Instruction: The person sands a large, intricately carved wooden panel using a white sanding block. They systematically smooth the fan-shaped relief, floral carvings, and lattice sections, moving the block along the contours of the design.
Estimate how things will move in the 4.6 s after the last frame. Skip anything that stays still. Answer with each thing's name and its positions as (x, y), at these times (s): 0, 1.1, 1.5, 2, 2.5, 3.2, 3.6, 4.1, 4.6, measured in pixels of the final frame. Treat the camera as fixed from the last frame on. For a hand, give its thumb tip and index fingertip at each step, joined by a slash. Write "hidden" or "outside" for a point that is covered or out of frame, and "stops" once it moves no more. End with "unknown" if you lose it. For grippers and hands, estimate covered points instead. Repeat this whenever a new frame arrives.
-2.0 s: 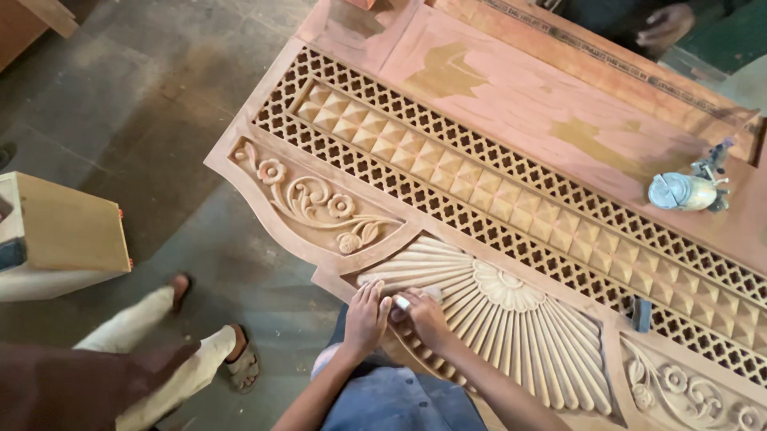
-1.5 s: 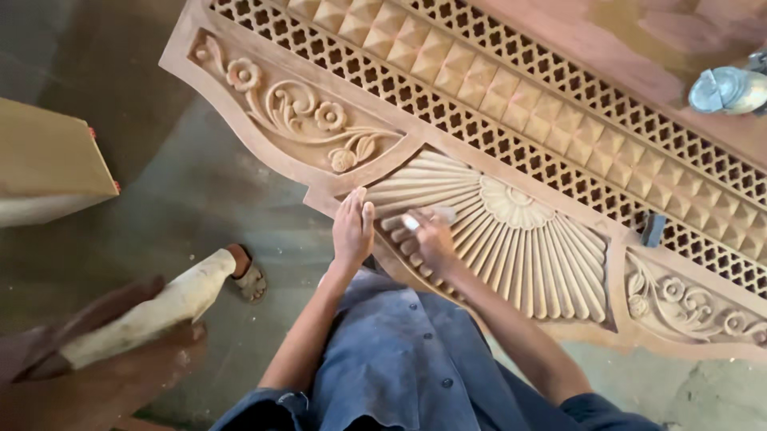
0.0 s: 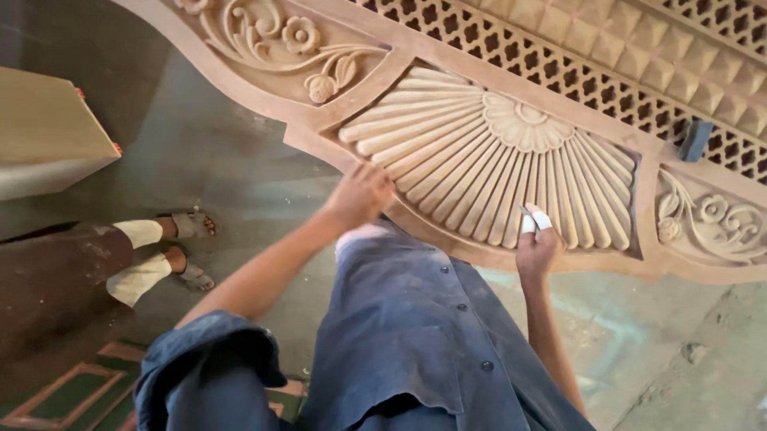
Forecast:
left hand: (387, 201)/(388, 193) (347, 194)/(343, 185) (342, 194)/(339, 186) (347, 190)/(343, 183) (353, 190)/(347, 165) (364, 208)/(369, 188) (386, 217)/(391, 206) (389, 243)/(394, 229) (423, 269)/(428, 249)
right hand: (532, 220)/(532, 206) (406, 185)/(401, 169) (386, 169)/(374, 149) (363, 152)/(352, 139) (376, 182)/(373, 160) (417, 233)/(409, 215) (411, 235)/(408, 217) (427, 256)/(423, 246) (477, 270)/(467, 260)

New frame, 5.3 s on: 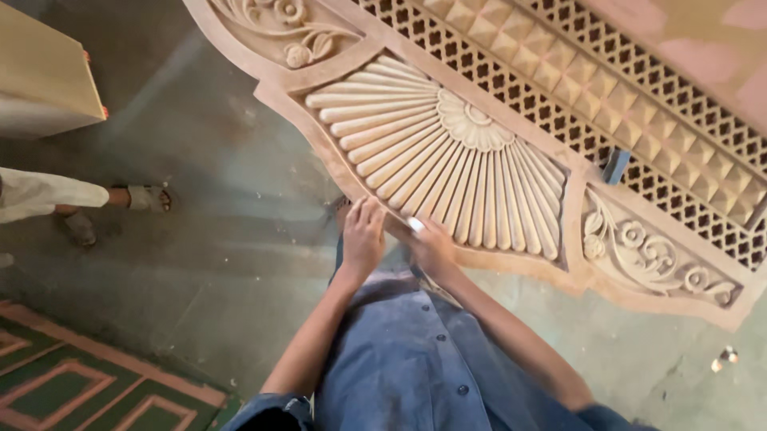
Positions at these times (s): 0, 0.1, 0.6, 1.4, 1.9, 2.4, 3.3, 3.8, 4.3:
left hand: (381, 227)/(383, 209) (385, 232)/(387, 210) (417, 235)/(420, 216) (468, 268)/(474, 251) (482, 272)/(487, 256) (422, 235)/(421, 221) (374, 241)/(371, 227) (352, 225)/(348, 212) (331, 195)/(328, 181)
right hand: (409, 238)/(407, 230) (399, 228)/(395, 217) (460, 260)/(456, 244) (501, 271)/(495, 262) (555, 277)/(551, 264) (523, 260)/(511, 242) (385, 216)/(377, 196) (367, 187)/(360, 170) (340, 129)/(333, 112)

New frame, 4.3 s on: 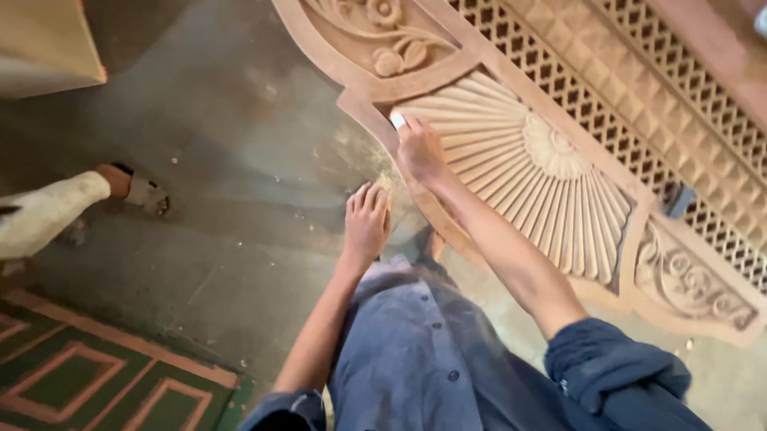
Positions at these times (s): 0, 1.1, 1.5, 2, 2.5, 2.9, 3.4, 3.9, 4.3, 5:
folded grey sandpaper piece: hidden (532, 234) (513, 198) (480, 152) (430, 127) (416, 97) (409, 79) (414, 82) (446, 65) (438, 63)
left hand: (389, 208)/(386, 192) (404, 162)/(400, 145) (386, 103)/(367, 87) (381, 97)/(376, 82) (399, 90)/(396, 81) (388, 115)/(401, 83) (395, 96)/(402, 76) (403, 97)/(408, 84) (435, 79)/(440, 67) (427, 77)/(432, 62)
right hand: (402, 136)/(396, 117) (531, 242)/(539, 227) (511, 204)/(518, 190) (478, 156)/(487, 144) (435, 124)/(446, 110) (418, 109)/(419, 92) (480, 106)/(488, 103) (464, 100)/(482, 92) (468, 110)/(487, 99) (463, 109)/(483, 97)

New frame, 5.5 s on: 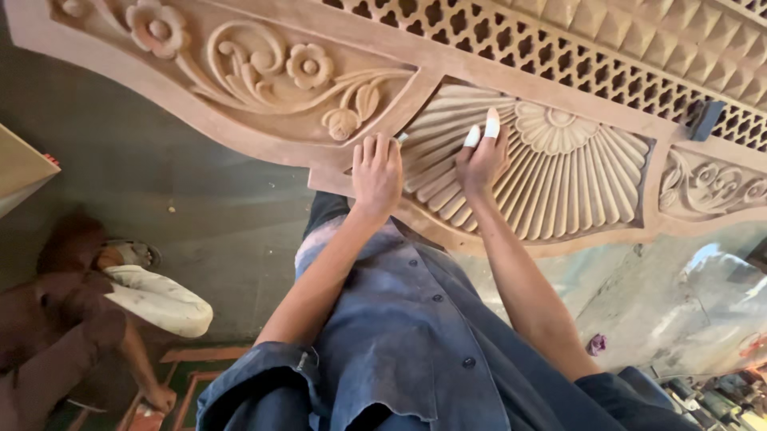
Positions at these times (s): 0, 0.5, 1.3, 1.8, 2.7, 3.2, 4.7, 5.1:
folded grey sandpaper piece: (400, 139) (347, 158) (387, 151) (413, 146) (428, 168) (416, 164) (398, 147) (432, 111)
left hand: (397, 156)/(396, 142) (353, 156)/(347, 158) (387, 142)/(392, 122) (413, 123)/(413, 124) (430, 178)/(426, 164) (407, 177)/(401, 173) (390, 162)/(390, 141) (422, 140)/(428, 122)
right hand: (475, 128)/(492, 110) (477, 126)/(496, 108) (475, 128)/(490, 110) (482, 137)/(499, 117) (425, 164)/(430, 131) (412, 163)/(404, 145) (413, 150)/(393, 124) (494, 128)/(503, 108)

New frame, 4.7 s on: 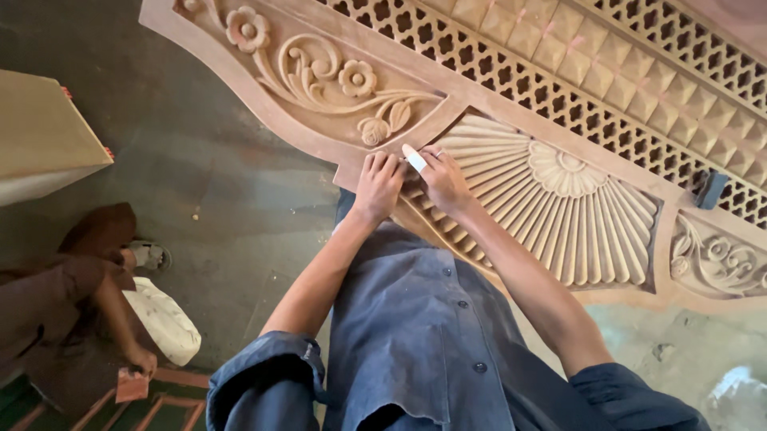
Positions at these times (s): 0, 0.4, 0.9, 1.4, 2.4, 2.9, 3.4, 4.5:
folded grey sandpaper piece: (409, 168) (441, 145) (470, 126) (447, 144) (432, 156) (394, 155) (352, 154) (468, 133)
left hand: (400, 180)/(403, 162) (430, 168)/(436, 153) (455, 154)/(464, 134) (439, 161)/(448, 142) (419, 178)/(429, 161) (448, 142)/(459, 120) (352, 159)/(352, 158) (457, 142)/(462, 122)
right hand: (421, 173)/(407, 147) (491, 165)/(498, 149) (500, 170)/(508, 148) (497, 176)/(507, 153) (493, 167)/(501, 150) (490, 166)/(495, 149) (462, 172)/(468, 152) (498, 181)/(511, 161)

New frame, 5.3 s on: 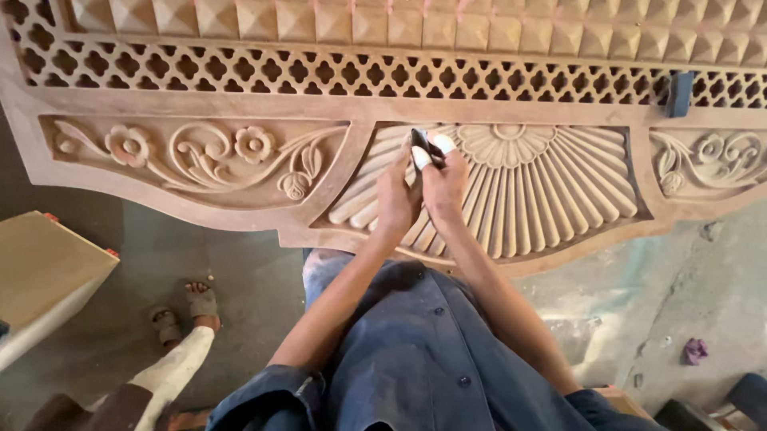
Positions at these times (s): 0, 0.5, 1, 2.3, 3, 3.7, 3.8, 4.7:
folded grey sandpaper piece: (418, 142) (403, 131) (391, 132) (404, 158) (411, 175) (376, 213) (375, 240) (384, 261)
left hand: (415, 174)/(407, 143) (360, 149)/(346, 129) (352, 139)/(332, 116) outside (243, 234)/(213, 187) (84, 83)/(69, 27) outside (76, 149)/(18, 97)
right hand: (418, 153)/(424, 137) (416, 140)/(404, 131) (401, 134)/(395, 133) (409, 174)/(404, 155) (405, 180)/(408, 162) (377, 226)/(380, 204) (373, 251)/(384, 229) (388, 271)/(394, 257)

